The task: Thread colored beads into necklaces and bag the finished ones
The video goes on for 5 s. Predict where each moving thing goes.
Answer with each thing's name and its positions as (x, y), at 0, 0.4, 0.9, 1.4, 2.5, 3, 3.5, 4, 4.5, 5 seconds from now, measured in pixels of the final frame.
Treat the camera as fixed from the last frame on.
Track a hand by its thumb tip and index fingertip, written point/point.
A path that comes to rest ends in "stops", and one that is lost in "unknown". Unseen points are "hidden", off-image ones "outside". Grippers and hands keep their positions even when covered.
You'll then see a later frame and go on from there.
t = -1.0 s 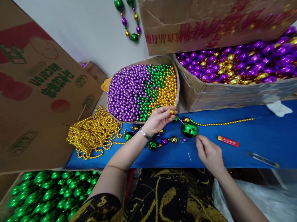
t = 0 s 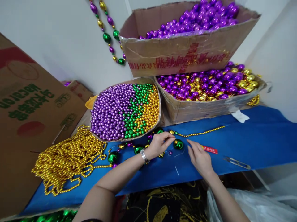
small gold bead: (176, 142) (180, 147) (180, 147) (180, 147) (180, 147) (180, 147) (180, 147) (180, 147) hidden hidden
large purple bead: hidden hidden (188, 90) (158, 119) (168, 133) (171, 138) (170, 139) (173, 140) (185, 143) hidden
small green bead: hidden hidden hidden hidden hidden hidden (148, 119) (155, 125) hidden hidden
long beading needle: (185, 143) (185, 124) (184, 127) (170, 130) (162, 127) (162, 130) (160, 130) (163, 131) (188, 132) (212, 133)
left hand: (176, 138)/(177, 138) (189, 100)/(188, 102) (188, 95)/(189, 93) (157, 115)/(161, 114) (154, 122)/(155, 116) (134, 115)/(137, 115) (146, 118)/(149, 116) (155, 124)/(157, 122) (183, 139)/(183, 137) (184, 143)/(184, 144)
right hand: (187, 147)/(185, 140) (186, 136)/(182, 137) (189, 138)/(184, 135) (181, 144)/(176, 138) (177, 144)/(175, 140) (176, 145)/(173, 142) (175, 146)/(172, 143) (178, 147)/(175, 143) (184, 146)/(183, 148) (188, 144)/(186, 141)

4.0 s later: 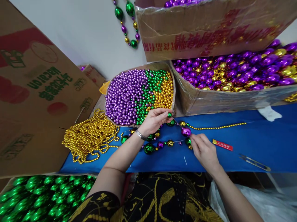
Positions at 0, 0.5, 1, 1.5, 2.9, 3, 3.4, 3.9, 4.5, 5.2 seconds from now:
purple, green and gold bead necklace: (154, 137) (154, 137) (153, 137) (154, 137) (153, 138) (152, 138) (153, 136) (160, 136) (160, 139) (165, 138)
large green bead: (188, 141) (188, 141) (188, 141) (188, 141) (188, 141) (188, 141) (188, 141) (189, 153) (181, 152) (175, 156)
large purple bead: (186, 132) (198, 137) hidden hidden hidden hidden hidden (195, 141) (181, 140) (179, 145)
small green bead: (170, 115) hidden hidden hidden hidden hidden hidden (195, 135) hidden hidden
long beading needle: (177, 123) (205, 127) (233, 131) (262, 135) (268, 144) stops
long white thread: hidden hidden (198, 136) (218, 131) (206, 141) (203, 141) (212, 134) (212, 123) (202, 133) (210, 103)
left hand: (170, 114)/(172, 112) (198, 133)/(198, 131) (197, 137)/(197, 138) (196, 136)/(194, 138) (207, 133)/(209, 134) (206, 133)/(208, 133) (210, 137)/(207, 139) (207, 125)/(203, 126) (203, 133)/(202, 133) (217, 117)/(208, 121)
right hand: (191, 140)/(188, 136) (196, 140)/(194, 142) (202, 139)/(200, 135) (296, 135)/(284, 137) (208, 143)/(210, 142) (205, 147)/(208, 145) (222, 131)/(220, 131) (248, 123)/(245, 122) (200, 122)/(195, 117) (230, 24)/(233, 47)

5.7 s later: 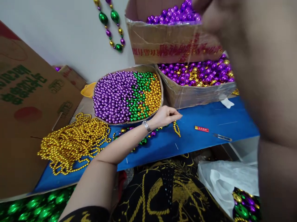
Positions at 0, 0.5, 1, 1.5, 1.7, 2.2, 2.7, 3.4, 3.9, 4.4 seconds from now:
purple, green and gold bead necklace: (149, 134) (153, 132) (157, 131) (157, 130) (157, 131) (157, 131) (156, 131) (156, 133) (154, 131) (151, 129)
large green bead: (171, 128) (170, 127) (168, 125) (167, 124) (167, 124) (166, 125) (166, 124) (165, 126) (166, 123) hidden
long white thread: (188, 65) (199, 85) (212, 107) stops
left hand: (183, 116)/(180, 120) (184, 110)/(182, 111) (181, 111)/(181, 110) (176, 114)/(188, 112) (176, 113)/(182, 111) (178, 115)/(177, 113) (176, 114)/(176, 112) (177, 115)/(177, 115) (170, 114)/(177, 113) (158, 114)/(157, 121)

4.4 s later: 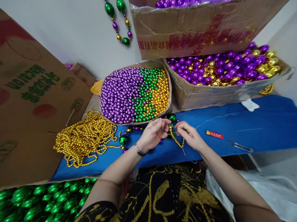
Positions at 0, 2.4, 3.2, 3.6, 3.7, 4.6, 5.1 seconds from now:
purple, green and gold bead necklace: (155, 136) (156, 140) (169, 143) (169, 142) (168, 142) (173, 142) (162, 143)
large green bead: hidden (141, 78) (169, 128) (168, 128) (165, 129) hidden hidden
large purple bead: hidden (149, 41) (176, 118) (175, 120) (173, 122) (168, 144) (167, 130)
small green bead: hidden (148, 10) (178, 112) hidden hidden hidden hidden
short white thread: hidden hidden hidden hidden hidden (179, 106) (167, 116)
right hand: (179, 128)/(179, 131) (179, 28)/(191, 40) (187, 115)/(184, 110) (182, 119)/(181, 113) (182, 118)/(181, 116) (169, 145)/(170, 137) (169, 138)/(167, 136)

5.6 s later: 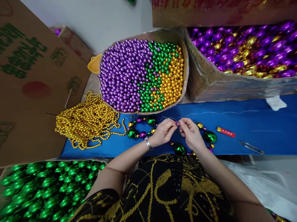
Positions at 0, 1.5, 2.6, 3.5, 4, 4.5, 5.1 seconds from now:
large purple bead: (177, 124) hidden (176, 122) (174, 119) (170, 121) (173, 123) hidden
short white thread: (168, 118) (175, 110) (181, 119) (179, 122) (181, 126) (177, 128) (182, 111)
left hand: (177, 128)/(177, 130) (175, 120)/(173, 122) (171, 120)/(174, 118) (160, 117)/(159, 124) (158, 113)/(156, 120) (164, 119)/(160, 125) (180, 119)/(181, 122)
right hand: (181, 121)/(180, 123) (178, 118)/(177, 120) (184, 120)/(184, 125) (194, 107)/(193, 116) (189, 128)/(189, 129) (188, 117)/(193, 125) (187, 106)/(184, 101)

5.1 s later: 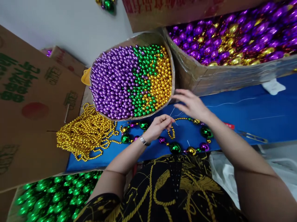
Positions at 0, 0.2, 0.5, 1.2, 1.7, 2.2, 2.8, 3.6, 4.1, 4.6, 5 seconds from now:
purple, green and gold bead necklace: (167, 137) (167, 136) (167, 136) (167, 137) (167, 137) (168, 137) (167, 137) (166, 137) (169, 137) (174, 135) (172, 135)
short white thread: (173, 111) (185, 108) (209, 105) (203, 109) stops
metal thread snips: (254, 137) (254, 137) (254, 137) (254, 137) (254, 137) (254, 137) (254, 137) (254, 137) (254, 137) (258, 135) (261, 134)
left hand: (172, 119)/(174, 122) (166, 116)/(168, 120) (167, 116)/(169, 119) (168, 117)/(169, 120) (167, 117)/(168, 120) (169, 120)/(169, 121) (167, 118)/(168, 118) (165, 122)/(162, 126) (182, 131)/(181, 121) (184, 133)/(186, 129) (186, 130)/(188, 123)
right hand: (177, 105)/(174, 101) (205, 94)/(201, 86) (210, 103)/(209, 96) (171, 121)/(168, 118) (170, 120)/(169, 121) (165, 124)/(165, 120) (171, 123)/(174, 123) (186, 118)/(184, 113) (182, 121)/(181, 126) (231, 122)/(226, 118) (251, 133)/(248, 131)

